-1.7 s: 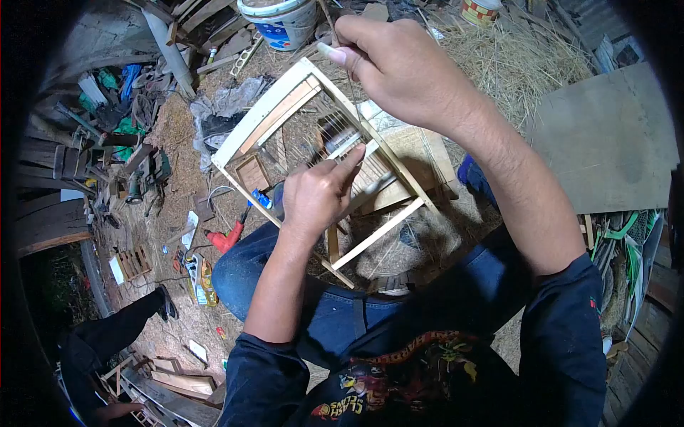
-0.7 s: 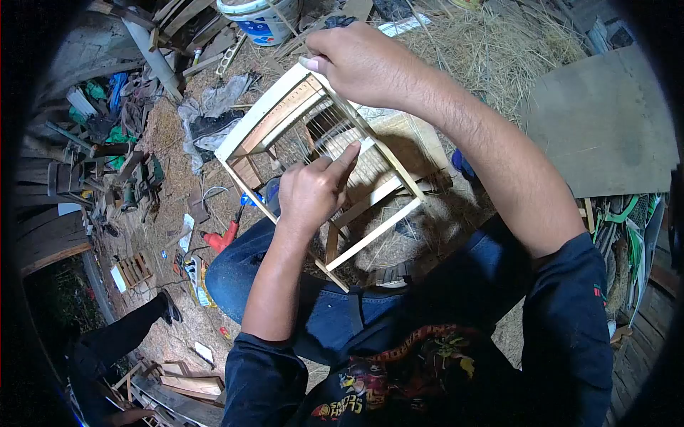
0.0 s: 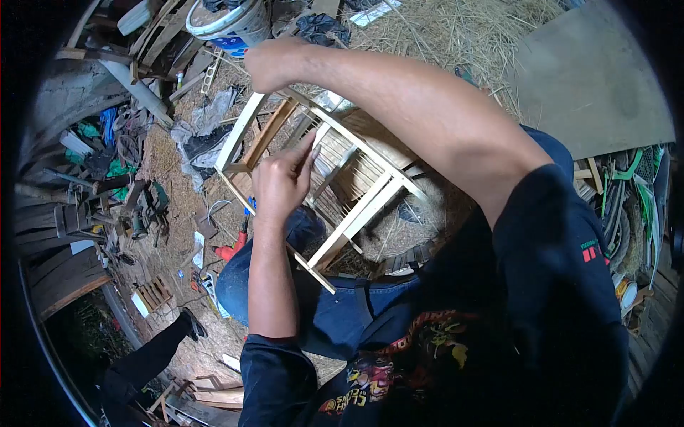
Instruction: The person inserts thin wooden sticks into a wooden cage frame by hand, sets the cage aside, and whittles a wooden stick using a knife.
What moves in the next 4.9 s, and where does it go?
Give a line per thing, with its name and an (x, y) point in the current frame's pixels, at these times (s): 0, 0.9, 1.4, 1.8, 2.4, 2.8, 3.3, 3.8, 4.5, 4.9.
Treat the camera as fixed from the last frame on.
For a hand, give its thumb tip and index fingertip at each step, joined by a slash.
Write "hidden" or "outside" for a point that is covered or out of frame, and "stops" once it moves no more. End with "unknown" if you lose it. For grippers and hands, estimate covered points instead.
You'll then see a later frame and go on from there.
wooden cage frame: (315, 179) (312, 187) (306, 169) (316, 168) (320, 156) (313, 156) (317, 158) stops
thin wooden stick: hidden hidden (230, 49) (398, 135) (417, 88) (414, 83) (416, 80) (418, 84) stops
left hand: (314, 154)/(313, 131) (304, 152)/(303, 136) (271, 131)/(276, 130) (282, 124)/(300, 134) (279, 122)/(297, 130) (266, 128)/(285, 133) (271, 132)/(291, 136) stops
right hand: (264, 82)/(269, 76) (241, 91)/(246, 88) (201, 34)/(200, 31) (324, 86)/(318, 80) (355, 93)/(350, 87) (344, 100)/(343, 92) (341, 106)/(343, 96) (351, 112)/(354, 105) stops

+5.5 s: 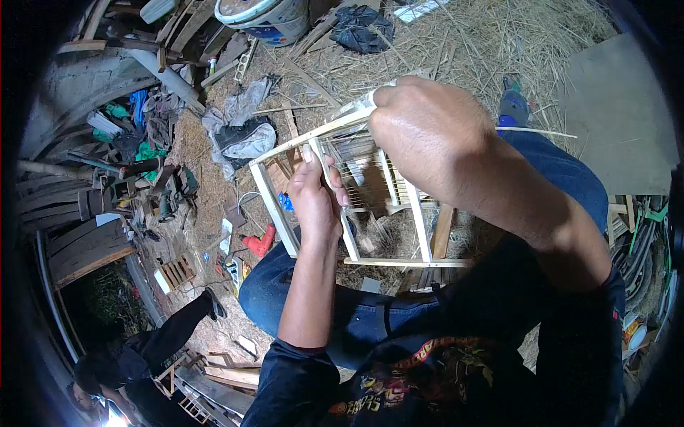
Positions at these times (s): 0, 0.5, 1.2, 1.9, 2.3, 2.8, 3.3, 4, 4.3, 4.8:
wooden cage frame: (358, 185) (360, 185) (356, 187) (346, 195) (345, 197) (348, 193) (350, 192) stops
thin wooden stick: (481, 128) (483, 129) (472, 112) (433, 106) (432, 115) (437, 115) (433, 115) (440, 115) (444, 125) (440, 130)
left hand: (309, 153)/(330, 159) (308, 152)/(330, 159) (316, 153)/(336, 160) (319, 150)/(342, 156) (321, 150)/(347, 160) (336, 150)/(356, 158) (334, 151)/(359, 152) (338, 150)/(362, 154) (342, 151)/(363, 153) (356, 149)/(378, 155)
right hand: (404, 146)/(400, 136) (404, 142)/(401, 137) (383, 131)/(382, 124) (369, 129)/(373, 127) (375, 132)/(376, 130) (371, 135)/(374, 132) (370, 137)/(370, 133) (368, 137)/(373, 130) (372, 136)/(376, 131) (371, 139)/(375, 136)

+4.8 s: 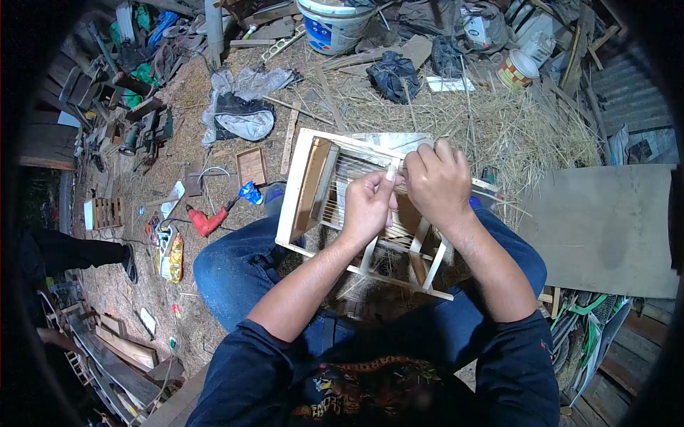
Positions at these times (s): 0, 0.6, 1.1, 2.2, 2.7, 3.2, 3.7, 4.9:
thin wooden stick: (465, 187) (427, 175) (427, 172) (419, 173) (414, 172) (408, 173) (402, 155) (400, 153)
left hand: (391, 173)/(401, 185) (385, 167)/(394, 179) (392, 164)/(398, 179) (400, 164)/(406, 178) (401, 163)/(405, 178) (403, 163)/(407, 181) (324, 148)/(306, 128) (317, 136)/(308, 121)
right hand: (412, 171)/(417, 170) (427, 169)/(431, 172) (432, 169)/(434, 169) (428, 169)/(432, 169) (425, 168)/(431, 169) (420, 169)/(426, 169) (420, 159)/(422, 158) (410, 165)/(417, 166)

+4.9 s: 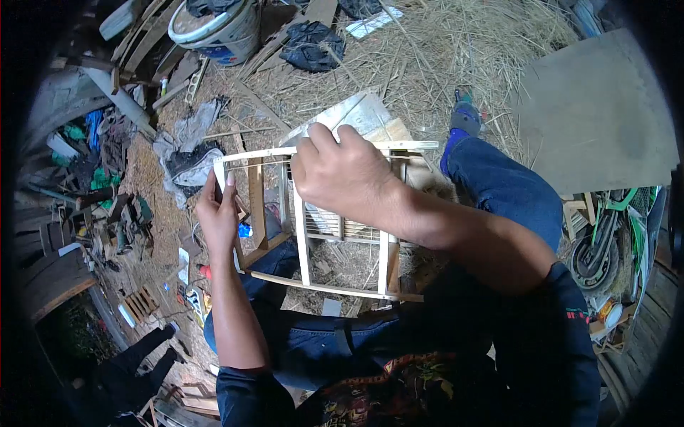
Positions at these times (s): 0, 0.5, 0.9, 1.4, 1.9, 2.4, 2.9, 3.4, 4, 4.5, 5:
wooden cage frame: (312, 219) (308, 214) (318, 210) stops
thin wooden stick: (299, 162) (312, 155) (315, 154) (317, 150) (317, 150) (324, 146) (312, 150) stops
left hand: (231, 177)/(220, 165) (260, 192)/(251, 188) (246, 175)/(219, 160) (243, 171)/(226, 158) (242, 169)/(228, 159) (241, 169)/(222, 159) (240, 170)/(224, 160) stops
right hand: (321, 167)/(328, 164) (343, 158)/(344, 154) (355, 151)/(357, 148) (360, 148)/(361, 148) (357, 148)/(358, 149) (355, 153)/(365, 153) (358, 151)/(360, 149) stops

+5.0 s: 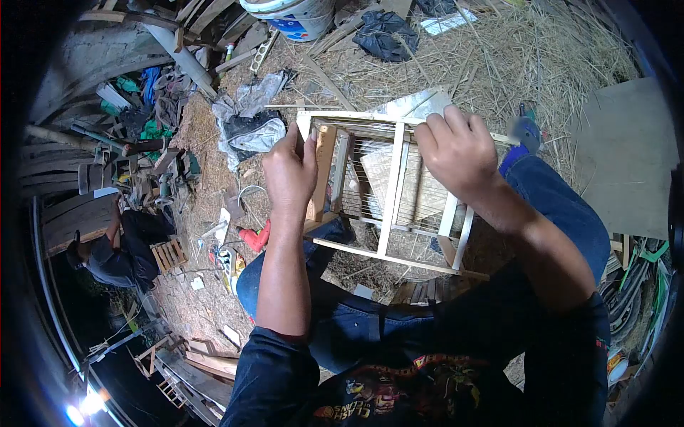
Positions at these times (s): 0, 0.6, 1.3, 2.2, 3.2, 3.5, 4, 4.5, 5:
wooden cage frame: (385, 189) (382, 188) (386, 188) (380, 177) stops
thin wooden stick: (387, 131) (396, 129) (428, 134) (568, 174) (372, 119) (358, 114) (376, 110) (368, 109) (355, 110)
left hand: (310, 135)/(299, 128) (308, 134)/(300, 133) (307, 135)/(297, 125) (295, 134)/(287, 131) (288, 122)/(286, 120) (296, 118)/(296, 128) (294, 120)/(293, 126) (293, 119)/(291, 128) (277, 121)/(274, 120)
right hand: (431, 141)/(436, 141) (447, 140)/(450, 137) (498, 152)/(508, 140) (598, 198)/(604, 199) (464, 134)/(466, 130) (459, 130)/(461, 124) (485, 126)/(489, 124) (479, 118)/(486, 119) (479, 115)/(486, 119)

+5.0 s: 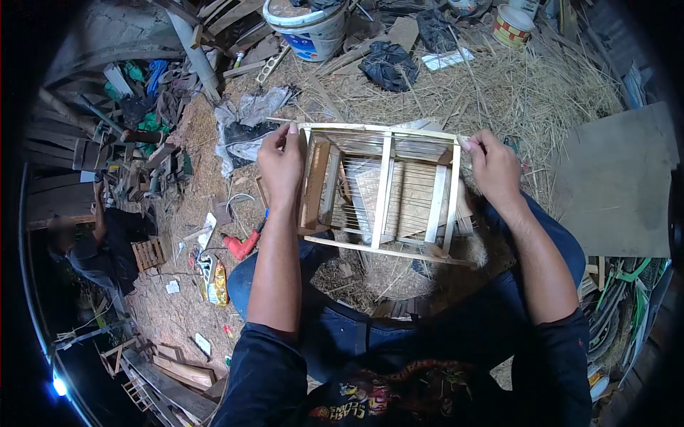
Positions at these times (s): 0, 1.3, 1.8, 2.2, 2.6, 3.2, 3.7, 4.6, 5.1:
wooden cage frame: (379, 189) (375, 196) (350, 184) (334, 164) (318, 122) (409, 66) (407, 80) (420, 82) (420, 82)
thin wooden stick: (366, 127) (312, 188) (298, 194) (291, 187) (275, 155) (364, 76) (374, 87) (373, 159) (462, 190)
left hand: (293, 127)/(289, 126) (261, 201)/(280, 188) (251, 210)/(268, 196) (245, 209)/(262, 195) (234, 177)/(249, 162) (333, 75)/(345, 70) (347, 86)/(357, 86) (340, 150)/(342, 143) (442, 215)/(439, 207)
right hand: (469, 141)/(474, 145) (440, 213)/(451, 205) (425, 187)/(431, 177) (398, 144)/(407, 138) (386, 90)/(393, 88) (465, 67)/(467, 62) (453, 81)/(458, 78) (413, 170)/(415, 161) (488, 207)/(489, 185)

